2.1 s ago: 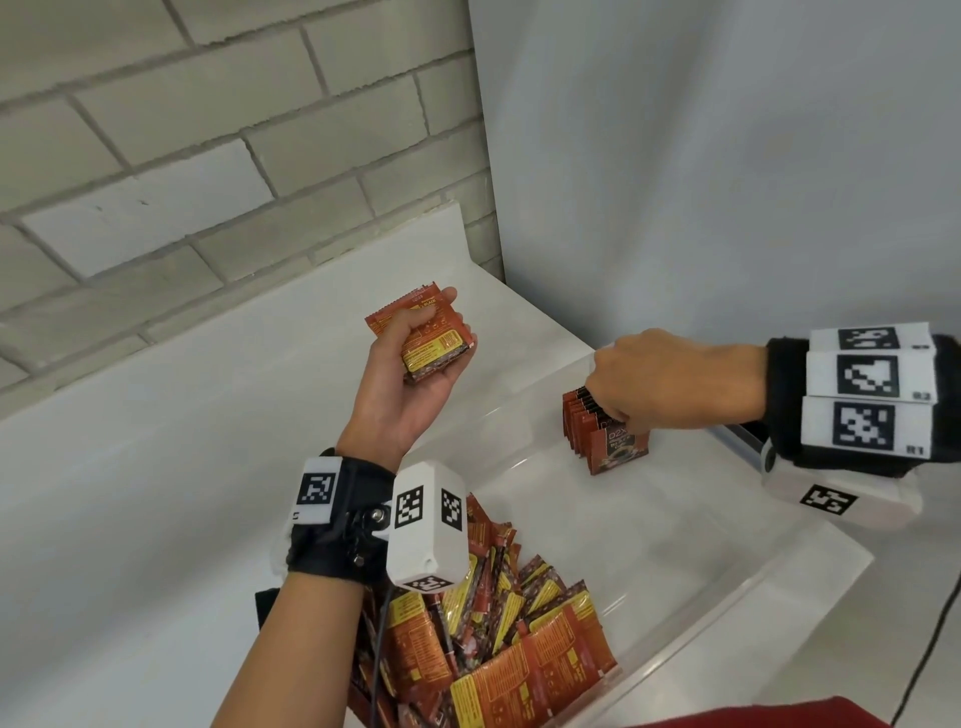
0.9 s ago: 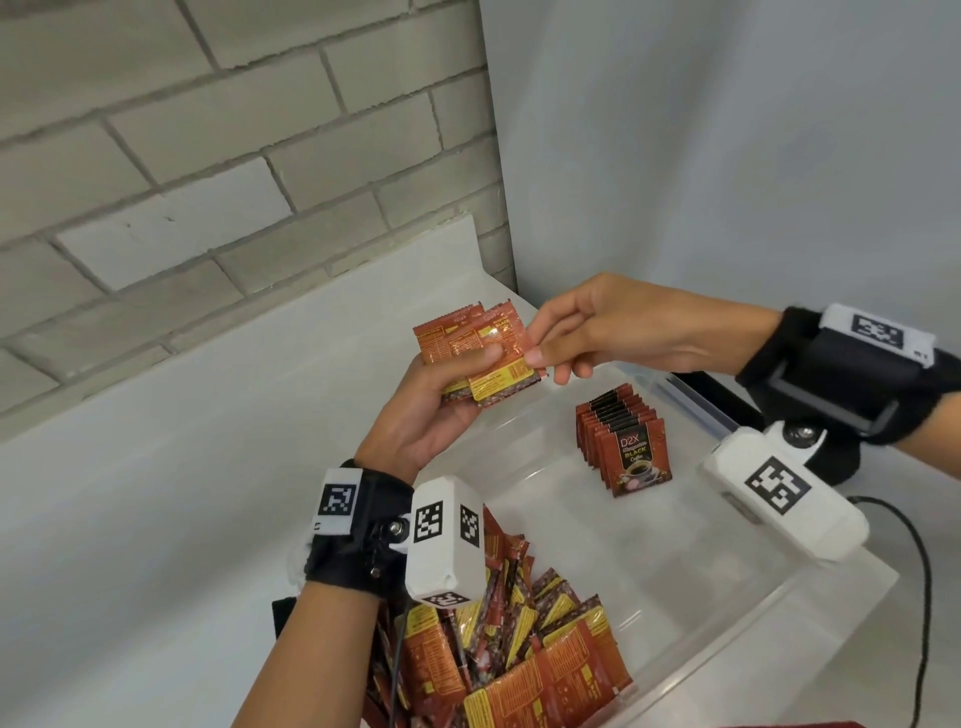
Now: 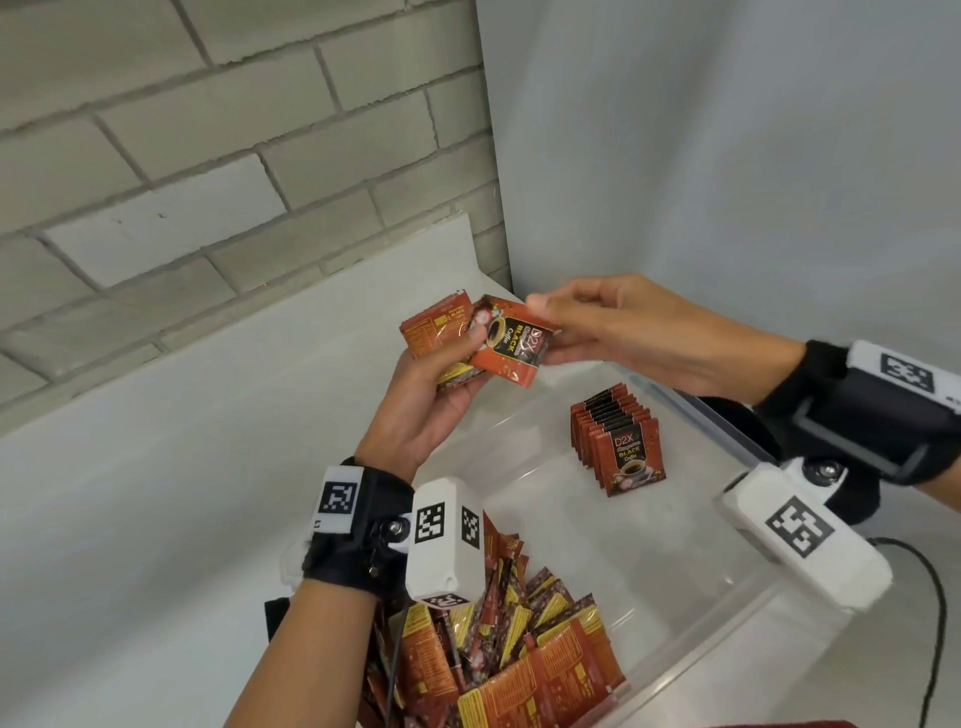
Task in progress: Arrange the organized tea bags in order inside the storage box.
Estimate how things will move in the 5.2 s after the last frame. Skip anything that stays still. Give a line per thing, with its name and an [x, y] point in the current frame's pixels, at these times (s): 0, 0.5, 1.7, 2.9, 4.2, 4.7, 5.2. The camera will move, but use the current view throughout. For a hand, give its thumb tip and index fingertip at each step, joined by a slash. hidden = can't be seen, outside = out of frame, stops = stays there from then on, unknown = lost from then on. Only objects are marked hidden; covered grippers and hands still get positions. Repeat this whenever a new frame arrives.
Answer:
red and black sachet: [512, 341] [521, 333] [630, 461] [640, 476] [640, 476] hidden hidden
red and black sachet: hidden hidden hidden [491, 355] [501, 338] [642, 511] [631, 462]
left hand: [485, 326]/[492, 308] [480, 323]/[489, 304] [469, 315]/[482, 310] [501, 333]/[510, 315] [469, 318]/[483, 298] [453, 307]/[468, 301] [454, 308]/[471, 301]
right hand: [530, 308]/[522, 322] [536, 355]/[536, 359] [642, 405]/[633, 410] [506, 350]/[508, 339] [515, 359]/[531, 355] [640, 501]/[641, 488] [646, 418]/[632, 422]

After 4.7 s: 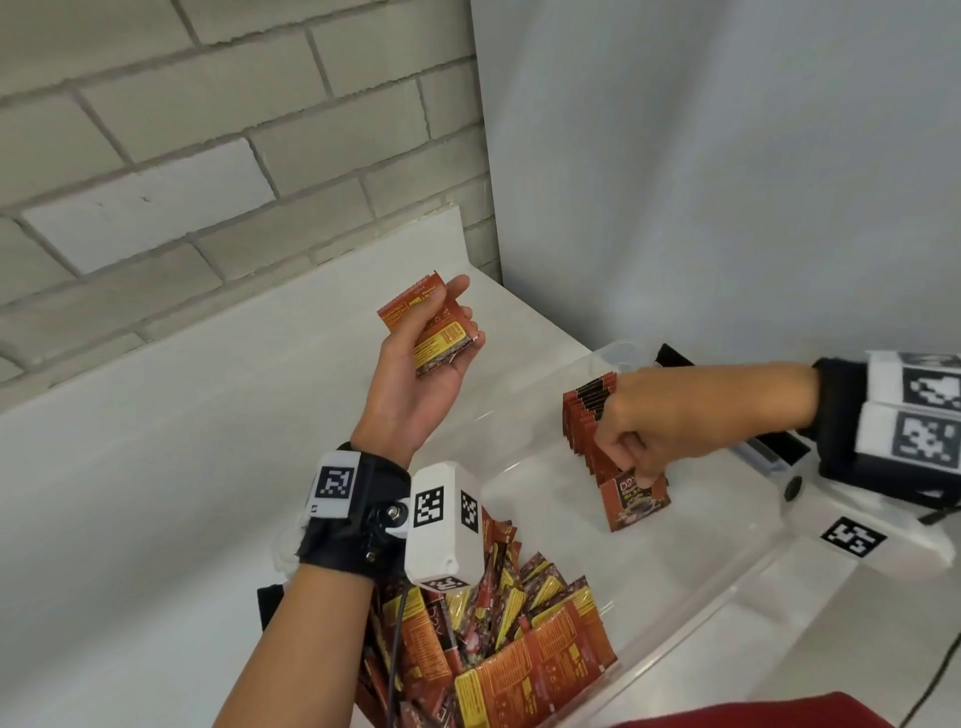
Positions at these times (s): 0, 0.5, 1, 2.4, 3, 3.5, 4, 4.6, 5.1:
small stack of orange sachets: [429, 321] [431, 323] [436, 324] [522, 341] [588, 313] [649, 450] [643, 446] [624, 445] [642, 438]
red and black sachet: [634, 494] [622, 448] [624, 450] [634, 445] [634, 445] hidden hidden hidden hidden
left hand: [448, 294]/[465, 286] [449, 294]/[467, 287] [452, 311]/[465, 290] [486, 309]/[517, 318] [550, 334]/[563, 334] [636, 513]/[660, 519] [663, 525]/[673, 492] [580, 498]/[554, 443] [614, 481]/[634, 446]
right hand: [631, 485]/[633, 472] [637, 405]/[623, 409] [630, 416]/[617, 409] [573, 350]/[549, 332] [621, 341]/[616, 343] [695, 487]/[698, 482] [656, 471]/[649, 484] [632, 467]/[625, 468] [642, 458]/[663, 475]

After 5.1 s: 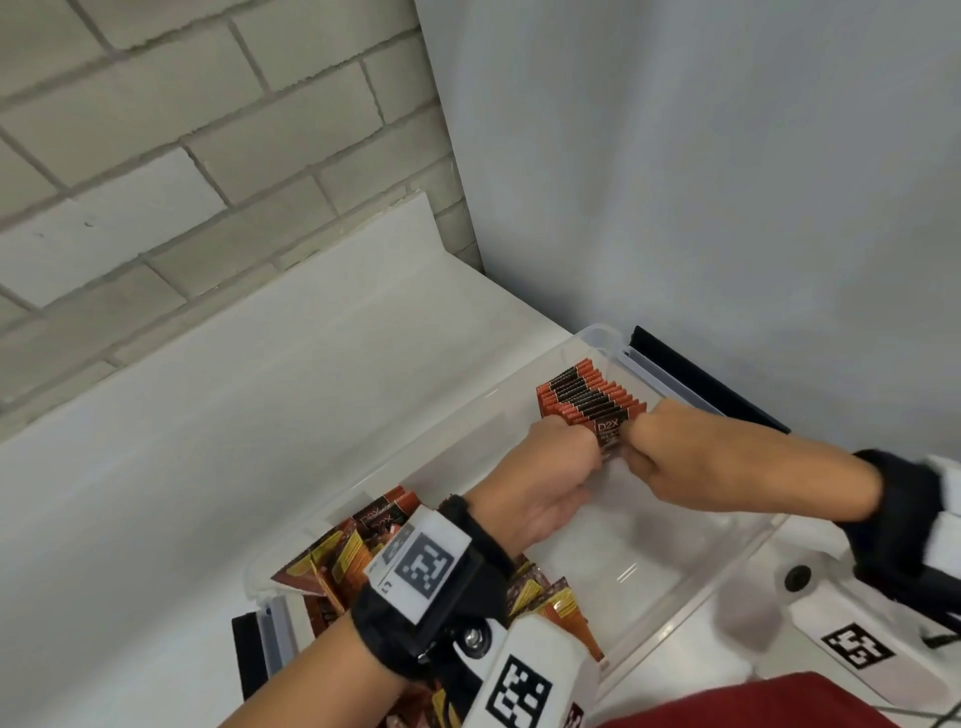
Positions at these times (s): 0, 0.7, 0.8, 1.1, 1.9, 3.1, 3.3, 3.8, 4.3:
thick bunch of orange sachets: [563, 615] [563, 615] [563, 615] [563, 615] [505, 688] [456, 538] [444, 521] [428, 271] [390, 284]
left hand: [593, 476]/[614, 436] [605, 486]/[632, 434] [606, 486]/[635, 432] [592, 493]/[613, 434] outside/[510, 616] [415, 523]/[456, 435] [416, 507]/[471, 381] [385, 256]/[388, 227] [389, 279]/[412, 253]
right hand: [619, 451]/[638, 469] [624, 438]/[639, 455] [624, 436]/[638, 455] [624, 438]/[640, 450] [531, 708]/[500, 609] [480, 501]/[466, 493] [459, 519]/[443, 475] [442, 257]/[417, 253] [402, 276]/[392, 247]

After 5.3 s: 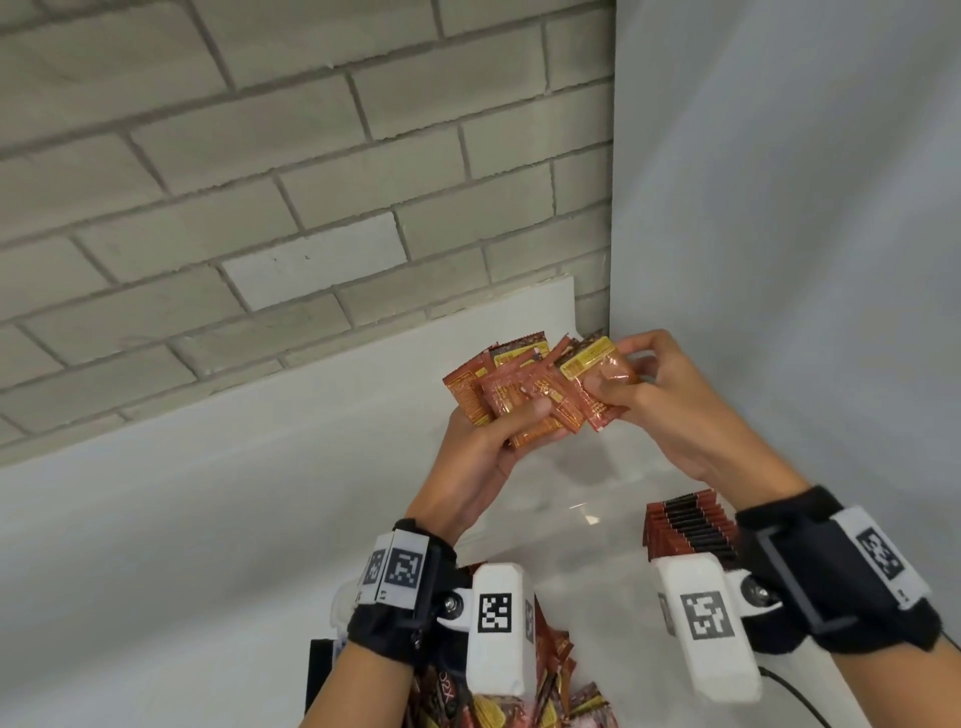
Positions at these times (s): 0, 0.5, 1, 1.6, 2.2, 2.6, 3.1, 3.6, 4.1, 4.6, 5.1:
thick bunch of orange sachets: [533, 387] [522, 393] [534, 401] [540, 416] [537, 393] [534, 392] [571, 396] [618, 392] [853, 526] [872, 570] [854, 581]
left hand: [547, 400]/[547, 366] [527, 387]/[533, 370] [514, 375]/[551, 394] [485, 368]/[559, 389] [507, 373]/[548, 365] [538, 380]/[539, 360] [619, 461]/[546, 319] [679, 456]/[613, 318] [901, 634]/[912, 451] [884, 705]/[931, 466] [773, 522]/[831, 519]
right hand: [584, 375]/[607, 341] [570, 405]/[559, 352] [550, 410]/[531, 343] [539, 430]/[534, 371] [538, 400]/[548, 362] [526, 392]/[514, 363] [545, 404]/[558, 387] [593, 400]/[588, 373] [805, 551]/[746, 475] [828, 583]/[781, 530] [894, 620]/[766, 531]

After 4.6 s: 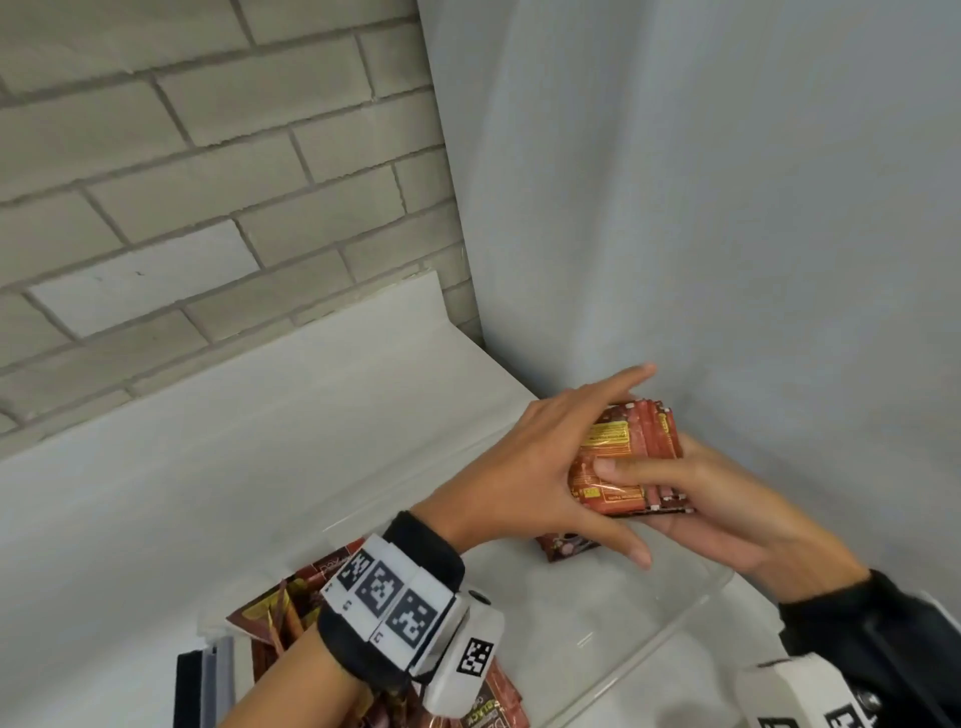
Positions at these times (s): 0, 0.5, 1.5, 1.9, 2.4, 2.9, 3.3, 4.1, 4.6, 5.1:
thick bunch of orange sachets: [628, 456] [610, 465] [640, 424] [657, 421] [676, 416] [670, 419] [669, 418] [634, 440] [624, 462] [650, 439]
red and black sachet: hidden [593, 470] [557, 460] [560, 425] [577, 556] [571, 526] stops
red and black sachet: hidden hidden hidden hidden hidden hidden hidden [585, 432] [586, 456] [576, 432]
left hand: [645, 553]/[656, 372] [561, 436]/[597, 425] [554, 462]/[567, 356] [542, 423]/[536, 377] [586, 537]/[608, 550] [562, 508]/[588, 507] [579, 509]/[581, 510] [565, 399]/[574, 383] [565, 445]/[565, 426] [562, 421]/[556, 353]
right hand: [599, 473]/[570, 442] [616, 479]/[560, 446] [592, 430]/[569, 381] [605, 424]/[599, 381] [629, 396]/[632, 382] [627, 392]/[622, 375] [649, 379]/[640, 355] [604, 435]/[575, 379] [611, 416]/[552, 415] [604, 436]/[590, 379]

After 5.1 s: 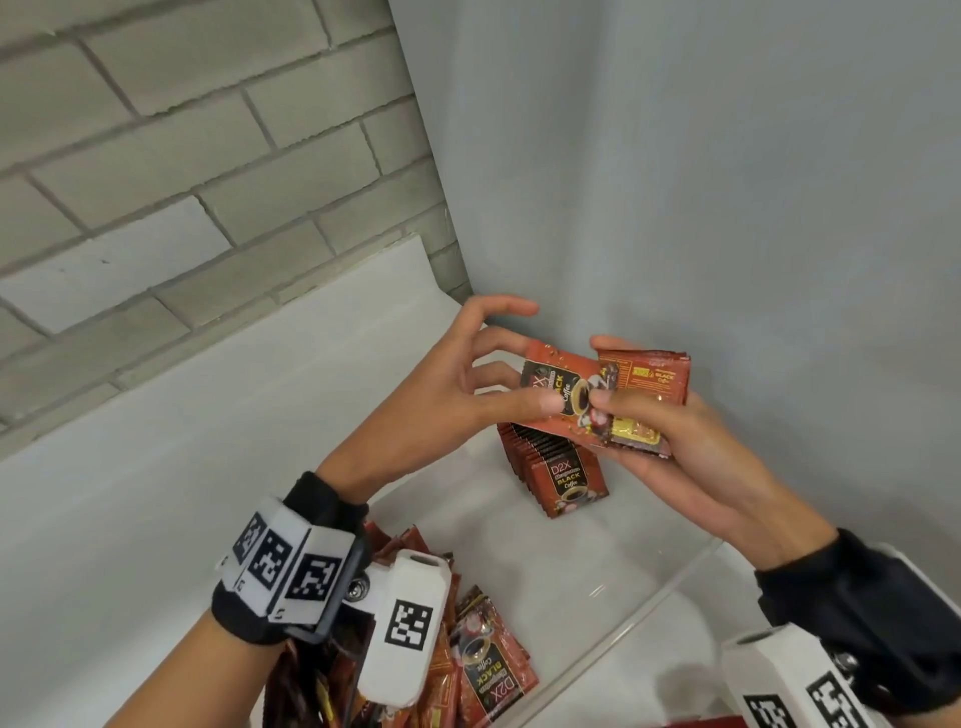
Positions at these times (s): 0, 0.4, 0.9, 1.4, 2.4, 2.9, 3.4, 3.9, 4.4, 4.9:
thick bunch of orange sachets: [646, 396] [690, 376] [682, 378] [664, 381] [633, 403] [620, 414] [654, 385] [663, 375] stops
red and black sachet: [568, 395] [578, 502] [579, 490] [588, 488] [578, 489] [578, 489] [578, 489] [578, 489] hidden hidden
red and black sachet: hidden hidden hidden hidden [567, 373] [572, 418] [567, 381] [563, 408] [591, 534] [593, 488]
left hand: [551, 385]/[541, 313] [572, 504]/[596, 489] [569, 473]/[578, 476] [591, 492]/[590, 493] [547, 335]/[568, 343] [549, 385]/[554, 377] [539, 367]/[546, 306] [539, 406]/[550, 383] [586, 526]/[603, 515] [592, 485]/[613, 487]
right hand: [597, 397]/[581, 338] [655, 340]/[667, 307] [642, 342]/[645, 310] [695, 319]/[640, 316] [597, 385]/[561, 360] [625, 361]/[547, 370] [600, 389]/[588, 332] [638, 334]/[622, 312] [658, 326]/[637, 307] [655, 326]/[632, 310]

